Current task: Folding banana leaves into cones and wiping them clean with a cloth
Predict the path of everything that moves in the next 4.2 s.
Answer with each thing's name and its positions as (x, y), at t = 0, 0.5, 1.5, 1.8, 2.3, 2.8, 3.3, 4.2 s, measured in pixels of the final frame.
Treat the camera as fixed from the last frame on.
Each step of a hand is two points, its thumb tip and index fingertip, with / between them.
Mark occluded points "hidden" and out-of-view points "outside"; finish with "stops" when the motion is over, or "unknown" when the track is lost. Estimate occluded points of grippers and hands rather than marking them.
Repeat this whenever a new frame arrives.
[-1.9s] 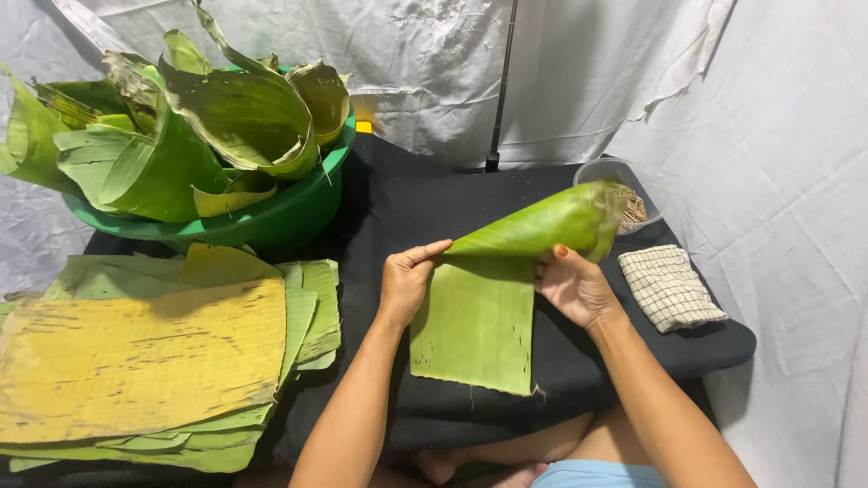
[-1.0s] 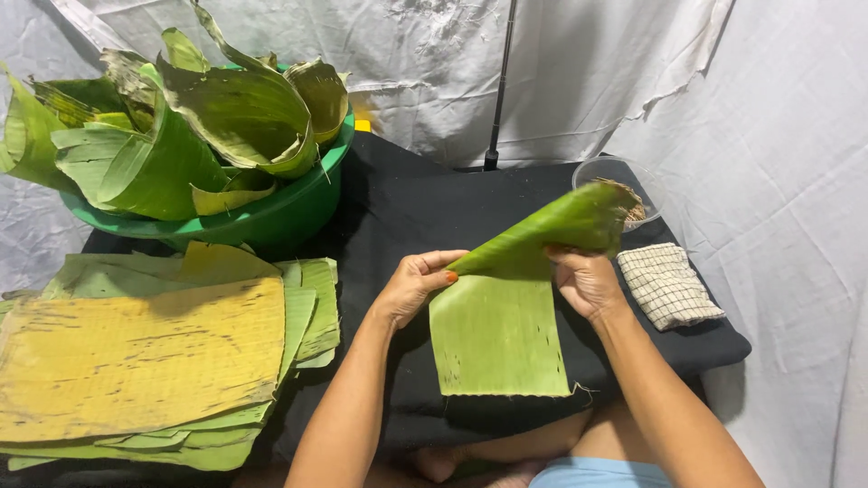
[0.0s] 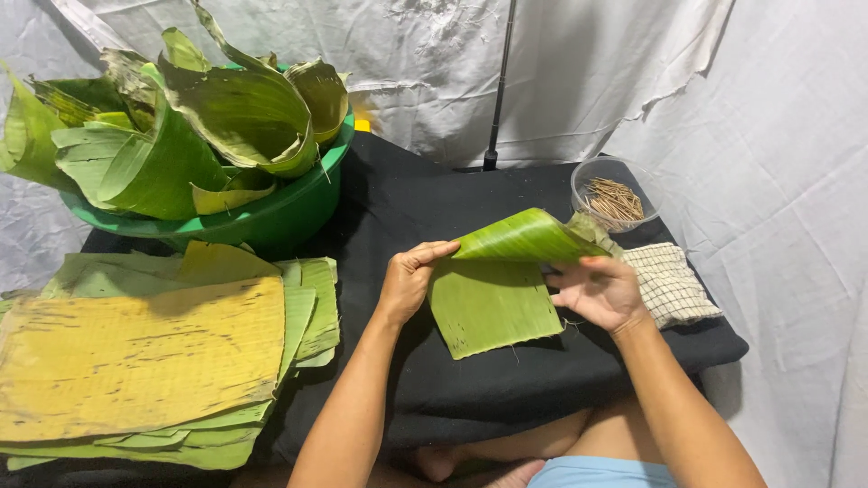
green banana leaf rolled into a cone: (513, 264) (515, 264) (516, 264) (521, 264) (532, 242) (547, 248) (487, 212) (507, 211)
left hand: (438, 260)/(459, 243) (436, 267)/(465, 250) (456, 267)/(469, 245) (464, 284)/(478, 245) (460, 267)/(460, 242) (482, 288)/(494, 275) (469, 266)/(452, 219) (503, 251)/(520, 235)
right hand: (583, 257)/(568, 253) (574, 242)/(548, 234) (574, 235)/(548, 246) (555, 273)/(549, 256) (547, 257)/(543, 249) (546, 237)/(545, 219) (514, 246)/(514, 228) (526, 245)/(520, 226)

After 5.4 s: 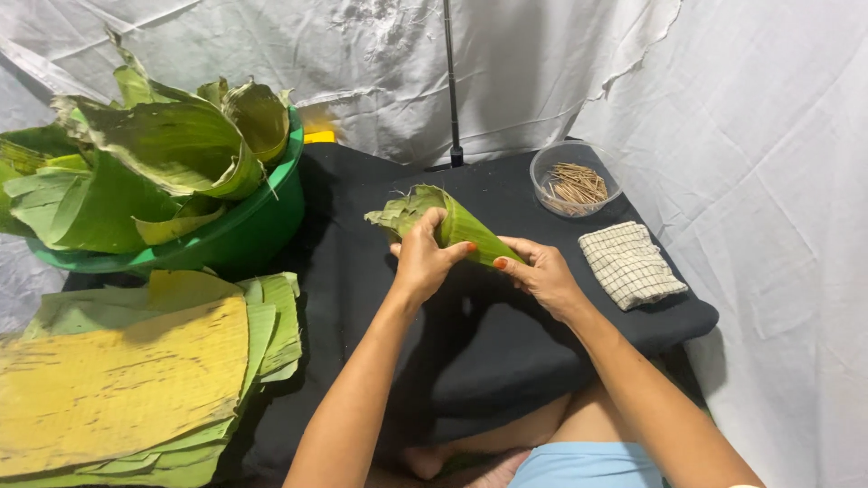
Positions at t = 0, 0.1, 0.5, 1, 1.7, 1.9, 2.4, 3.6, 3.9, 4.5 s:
green banana leaf rolled into a cone: (457, 228) (460, 226) (472, 202) (483, 182) (478, 194) (475, 192) (475, 193) (475, 193) (480, 193) (483, 196)
small wooden toothpick: hidden hidden hidden hidden hidden hidden hidden hidden (557, 167) (501, 207)
left hand: (478, 248)/(458, 227) (475, 243)/(459, 222) (478, 208)/(433, 145) (496, 193)/(504, 176) (488, 205)/(494, 188) (486, 203)/(492, 187) (486, 206)/(493, 189) (487, 206)/(491, 186) (486, 204)/(481, 176) (491, 205)/(482, 181)
right hand: (494, 260)/(494, 240) (497, 259)/(497, 239) (546, 221)/(545, 208) (562, 184)/(559, 171) (569, 202)/(570, 203) (571, 208)/(573, 206) (565, 199)/(563, 199) (558, 194)/(564, 189) (565, 172)/(560, 164) (510, 209)/(508, 205)

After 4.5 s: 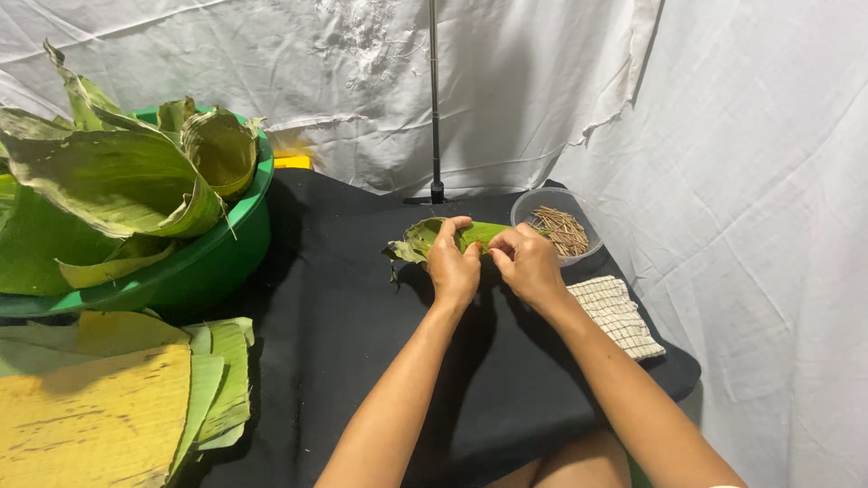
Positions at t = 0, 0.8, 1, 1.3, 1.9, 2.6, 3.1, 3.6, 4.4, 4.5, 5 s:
green banana leaf rolled into a cone: (468, 237) (479, 244) (473, 249) (471, 244) (453, 253) (398, 241) (412, 260) (430, 270) (448, 264) (447, 262) (449, 246)
left hand: (476, 246)/(469, 222) (465, 247)/(471, 232) (467, 251)/(466, 235) (470, 253)/(475, 233) (452, 269)/(459, 225) (439, 289)/(403, 245) (407, 319)/(388, 237) (382, 300)/(403, 252) (369, 280)/(390, 254) (370, 281)/(389, 252) (413, 319)/(395, 271)
right hand: (495, 252)/(493, 249) (491, 256)/(491, 253) (489, 255)/(491, 251) (487, 252)/(488, 250) (508, 285)/(499, 271) (426, 307)/(427, 281) (435, 243)/(425, 248) (461, 233)/(460, 241) (511, 208)/(506, 215) (509, 211)/(502, 212) (506, 234)/(495, 225)

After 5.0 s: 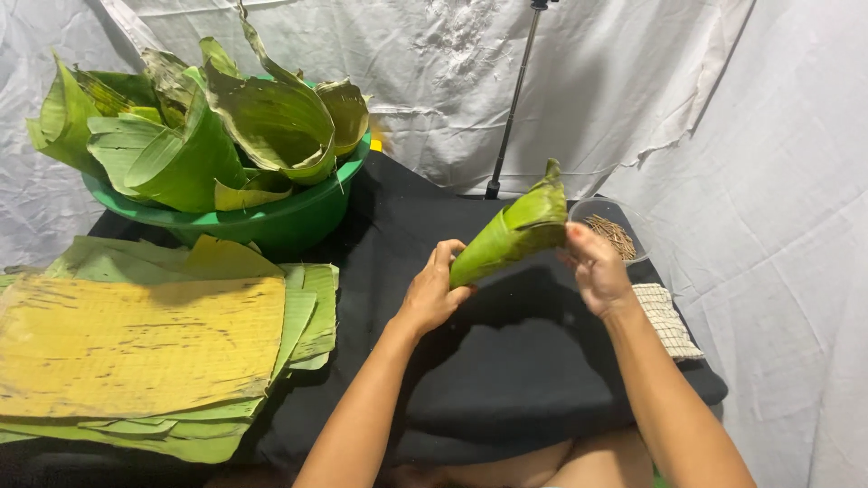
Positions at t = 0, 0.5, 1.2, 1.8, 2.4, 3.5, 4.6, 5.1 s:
green banana leaf rolled into a cone: (515, 233) (496, 248) (542, 268) (522, 323) (496, 293) (467, 132) (360, 93) (327, 99)
left hand: (473, 295)/(463, 249) (464, 262)/(469, 253) (459, 260)/(461, 263) (407, 280)/(400, 254) (395, 280)/(377, 262) (380, 160)/(376, 153) (328, 156)/(311, 165) (323, 144)/(326, 154)
right hand: (571, 228)/(558, 220) (533, 246)/(542, 232) (630, 252)/(583, 231) (600, 305)/(556, 295) (572, 281)/(541, 267) (510, 130)/(514, 112) (413, 71)/(392, 47) (400, 82)/(387, 107)

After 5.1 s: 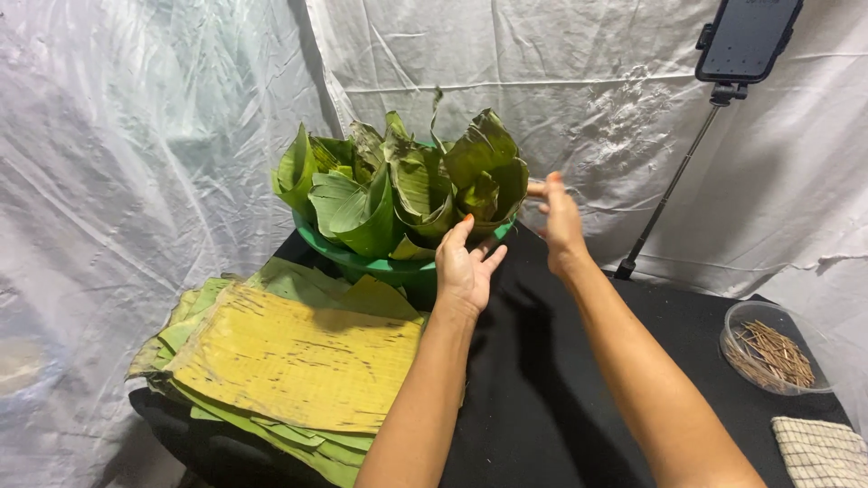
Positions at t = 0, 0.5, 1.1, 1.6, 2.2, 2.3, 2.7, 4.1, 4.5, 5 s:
green banana leaf rolled into a cone: (486, 176) (494, 177) (503, 183) stops
yellow banana leaf sheet: (298, 355) (298, 355) (298, 355) (298, 355) (298, 355) (298, 355) (324, 358) (314, 392) (415, 388) (547, 397)
left hand: (473, 213)/(472, 220) (480, 213)/(474, 218) (491, 225)/(464, 225) (492, 227)/(475, 212) (394, 282)/(383, 264) (360, 288)/(347, 270) (235, 338)/(227, 324) (198, 367)/(197, 353) (302, 369)/(296, 342) (419, 371)/(423, 313)
right hand: (554, 166)/(531, 184) (542, 173)/(535, 176) (574, 188)/(554, 189) (524, 210)/(517, 196) (481, 266)/(478, 256) (471, 278)/(471, 263) (426, 338)/(432, 307) (455, 409)/(437, 393) (536, 426)/(529, 405) (671, 439)/(664, 409)

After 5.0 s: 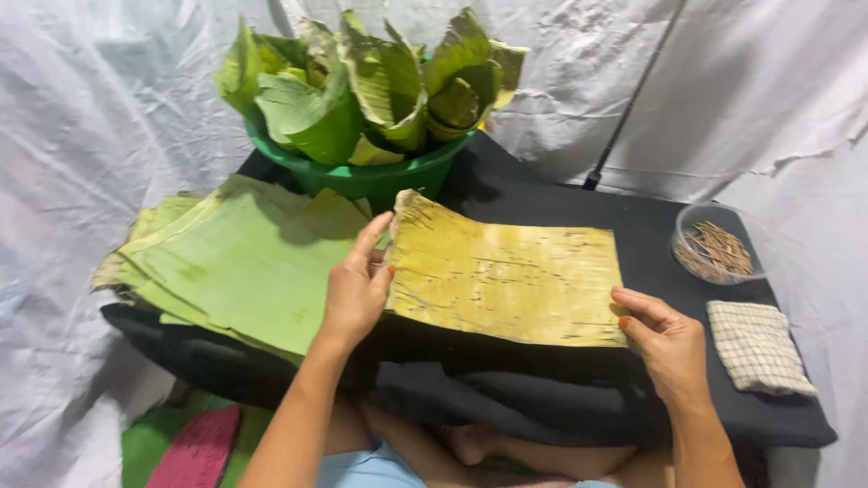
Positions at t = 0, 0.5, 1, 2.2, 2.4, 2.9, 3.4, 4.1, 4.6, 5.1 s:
yellow banana leaf sheet: (505, 278) (594, 295) stops
white checkered cloth: (757, 347) (757, 347) (768, 302) (531, 272) (604, 285) (537, 285) (671, 324) (664, 303) (567, 280) (548, 300)
left hand: (388, 270)/(390, 214) (483, 282)/(492, 273) (483, 299)/(482, 276) (493, 312)/(490, 280) stops
right hand: (620, 319)/(616, 295) (719, 332)/(700, 314) (787, 332)/(770, 293) (492, 280)/(488, 252) (569, 281)/(567, 264) (494, 298)/(489, 266) (628, 317)/(630, 287) (627, 293)/(629, 268) (530, 285)/(528, 264) (509, 313)/(502, 284)

